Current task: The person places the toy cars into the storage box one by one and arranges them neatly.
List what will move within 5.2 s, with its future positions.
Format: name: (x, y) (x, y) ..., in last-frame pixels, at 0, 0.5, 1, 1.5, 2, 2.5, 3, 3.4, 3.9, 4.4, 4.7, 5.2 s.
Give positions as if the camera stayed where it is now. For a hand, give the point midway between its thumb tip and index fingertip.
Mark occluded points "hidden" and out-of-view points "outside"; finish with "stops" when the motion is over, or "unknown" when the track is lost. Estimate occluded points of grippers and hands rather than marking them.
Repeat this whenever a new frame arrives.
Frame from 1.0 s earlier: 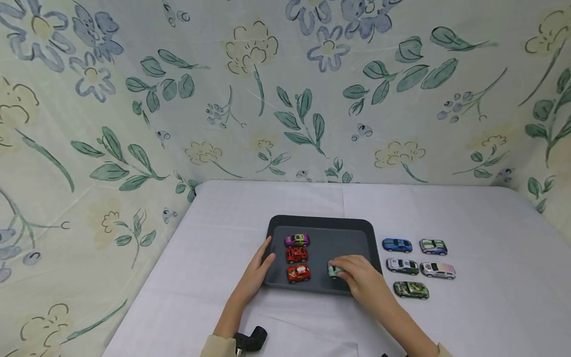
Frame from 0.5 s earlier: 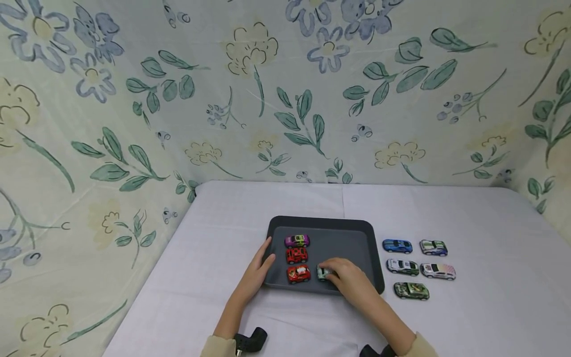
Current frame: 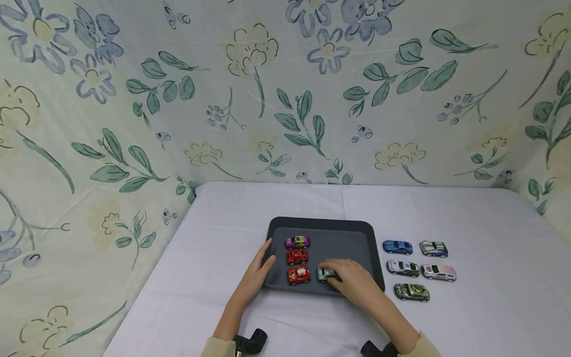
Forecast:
white and pink toy car: (439, 272) (439, 272) (439, 272) (439, 272) (439, 272) (439, 272) (436, 271) (437, 273) (431, 267) (396, 262) (363, 258) (331, 256)
right hand: (327, 275) (341, 270) (366, 270) (394, 267) (430, 260) (444, 260) (439, 271) (441, 273) (436, 264) (400, 263) (366, 260) (333, 257)

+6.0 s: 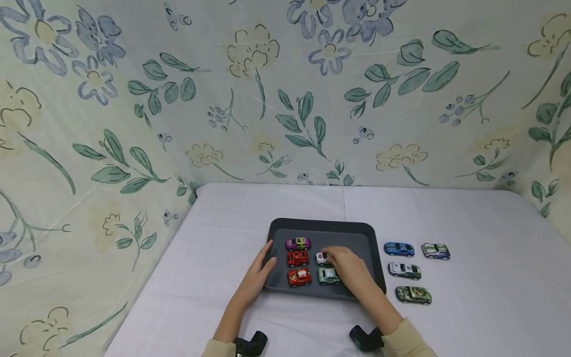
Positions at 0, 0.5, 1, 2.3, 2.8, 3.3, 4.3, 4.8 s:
right hand: (329, 256) (337, 249) (360, 246) (435, 245) (442, 252) (447, 252) (446, 252) (440, 249)

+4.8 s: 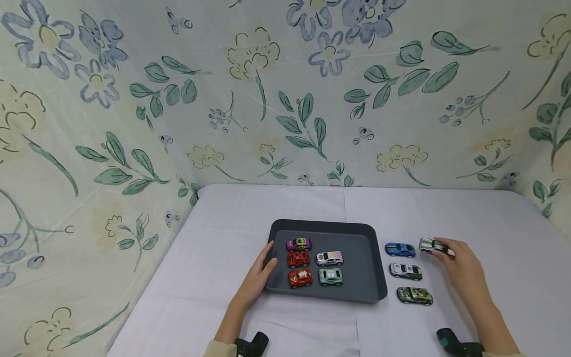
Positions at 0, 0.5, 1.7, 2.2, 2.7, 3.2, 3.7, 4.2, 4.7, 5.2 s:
white, green and navy striped toy car: (434, 246) (411, 244) (337, 236) (326, 241) stops
right hand: (441, 248) (416, 245) (340, 234) (330, 239) (335, 236) (349, 240) (366, 250) (387, 276) (410, 287) (416, 299)

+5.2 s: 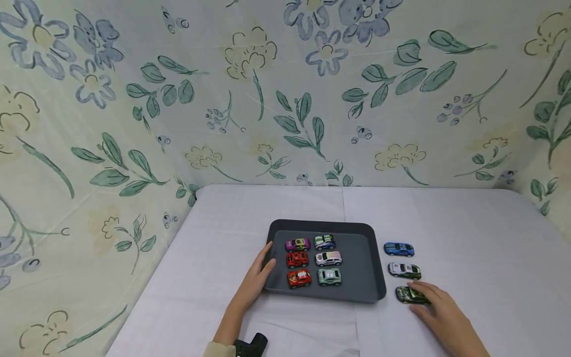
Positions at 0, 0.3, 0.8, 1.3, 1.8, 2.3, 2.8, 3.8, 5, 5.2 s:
green camouflage toy car: (413, 295) (413, 296) (411, 291) (382, 272) (360, 272) stops
right hand: (415, 299) (418, 298) (415, 293) (387, 274) (364, 273) (362, 276) (367, 274) (413, 261) (414, 268) (407, 263)

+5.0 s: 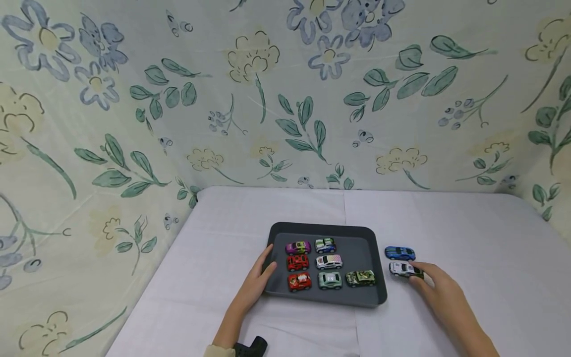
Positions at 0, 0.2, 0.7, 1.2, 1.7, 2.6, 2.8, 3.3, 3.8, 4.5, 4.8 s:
white and dark green toy car: (406, 270) (399, 266) (363, 258) (359, 260) stops
blue toy car: (400, 253) (400, 253) (400, 253) (400, 253) (400, 253) (400, 253) (399, 253) (399, 255) (396, 247) (355, 243) (356, 246)
right hand: (415, 272) (408, 267) (372, 259) (367, 260) (371, 259) (405, 248) (404, 252) (405, 256) (401, 248) (359, 242) (360, 245)

